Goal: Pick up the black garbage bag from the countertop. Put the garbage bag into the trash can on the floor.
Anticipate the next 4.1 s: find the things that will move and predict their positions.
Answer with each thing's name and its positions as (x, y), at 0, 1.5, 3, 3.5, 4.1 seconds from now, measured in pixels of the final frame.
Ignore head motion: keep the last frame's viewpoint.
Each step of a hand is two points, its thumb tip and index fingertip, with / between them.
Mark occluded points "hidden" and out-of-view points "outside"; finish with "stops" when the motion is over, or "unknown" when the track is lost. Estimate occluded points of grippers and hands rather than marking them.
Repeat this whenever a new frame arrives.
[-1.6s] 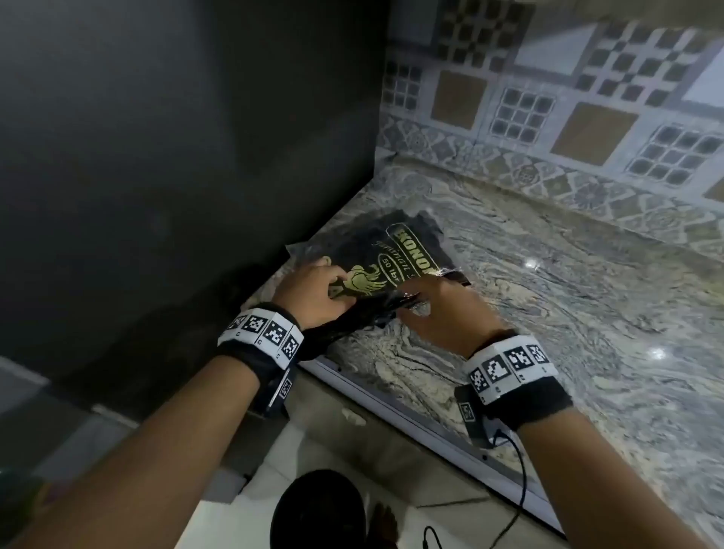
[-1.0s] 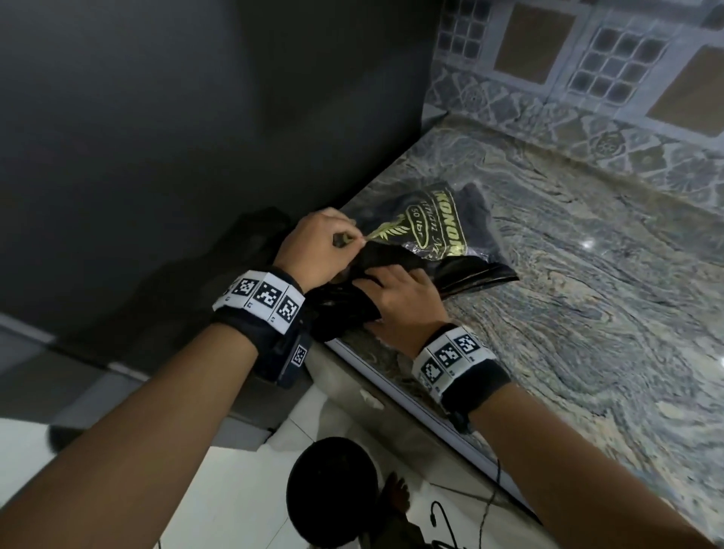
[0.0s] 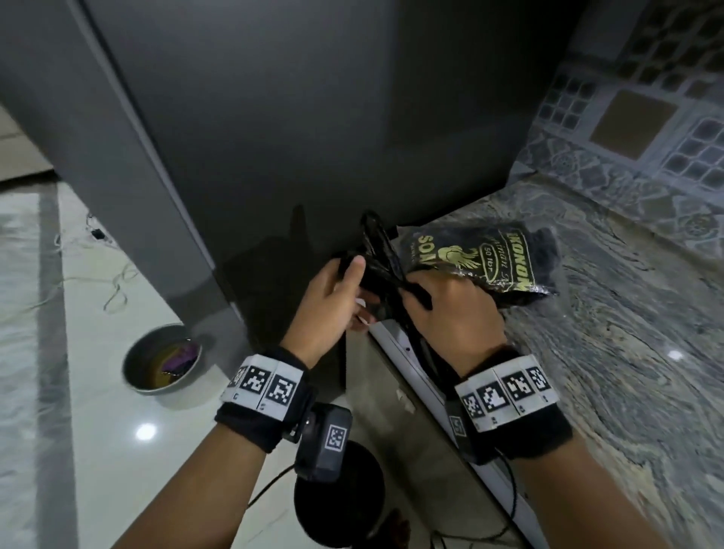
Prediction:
black garbage bag: (390, 283) (311, 499) (317, 472) (329, 481) (328, 481)
left hand: (364, 256)/(374, 270) (214, 503)/(224, 488) (290, 509)/(292, 497) (290, 507)/(294, 514) (289, 503)/(281, 496)
right hand: (404, 290)/(404, 285) (336, 392)/(366, 417) (341, 453)/(358, 465) (358, 449)/(363, 454) (365, 441)/(359, 442)

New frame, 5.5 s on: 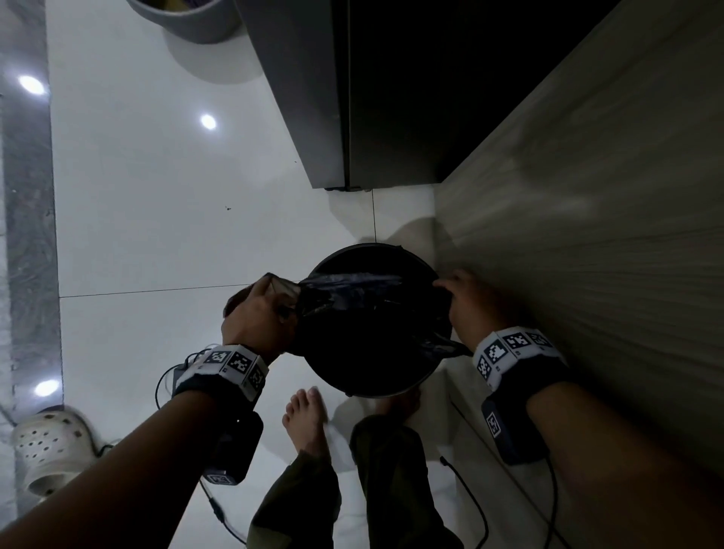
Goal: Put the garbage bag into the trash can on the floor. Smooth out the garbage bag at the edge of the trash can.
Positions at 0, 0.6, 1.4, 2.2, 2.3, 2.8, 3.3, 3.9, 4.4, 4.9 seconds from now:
black garbage bag: (368, 311) (360, 277) (371, 299) (371, 316) (369, 320) (371, 319) (376, 326) (372, 321) (369, 325) (375, 330)
left hand: (298, 311)/(296, 308) (307, 278)/(294, 237) (314, 286)/(302, 298) (304, 354)/(291, 310) (304, 357)/(300, 317) (324, 380)/(323, 371) (323, 394)/(319, 387) (331, 401)/(331, 405) (344, 390)/(335, 392) (344, 414)/(332, 416)
right hand: (452, 300)/(429, 287) (413, 259)/(428, 250) (427, 255)/(428, 286) (436, 364)/(447, 329) (434, 370)/(432, 334) (419, 381)/(418, 373) (424, 380)/(424, 391) (417, 386)/(415, 399) (412, 390)/(412, 399) (421, 393)/(417, 401)

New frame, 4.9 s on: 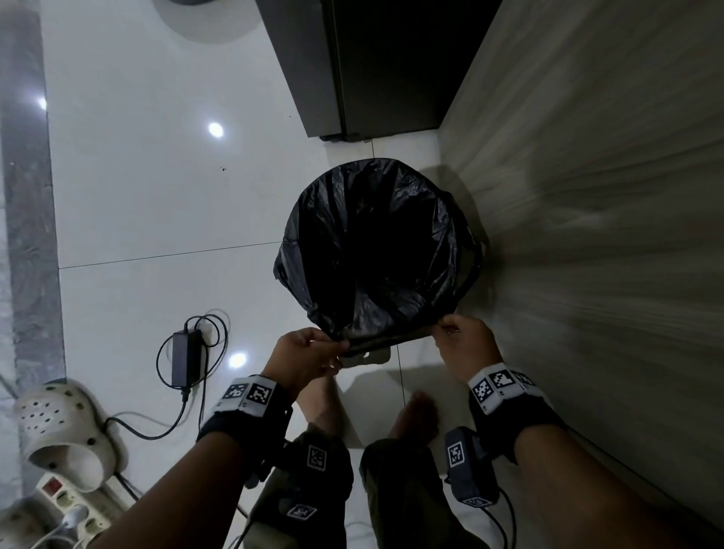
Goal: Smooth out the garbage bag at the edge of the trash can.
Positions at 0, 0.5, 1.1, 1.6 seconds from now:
black garbage bag: (377, 256) (370, 253) (369, 247) (360, 250)
left hand: (347, 348)/(333, 348) (301, 324)/(299, 313) (369, 293)/(358, 284) (365, 300)/(360, 280)
right hand: (433, 327)/(429, 334) (472, 300)/(463, 296) (389, 247)/(385, 242) (382, 218)/(381, 207)

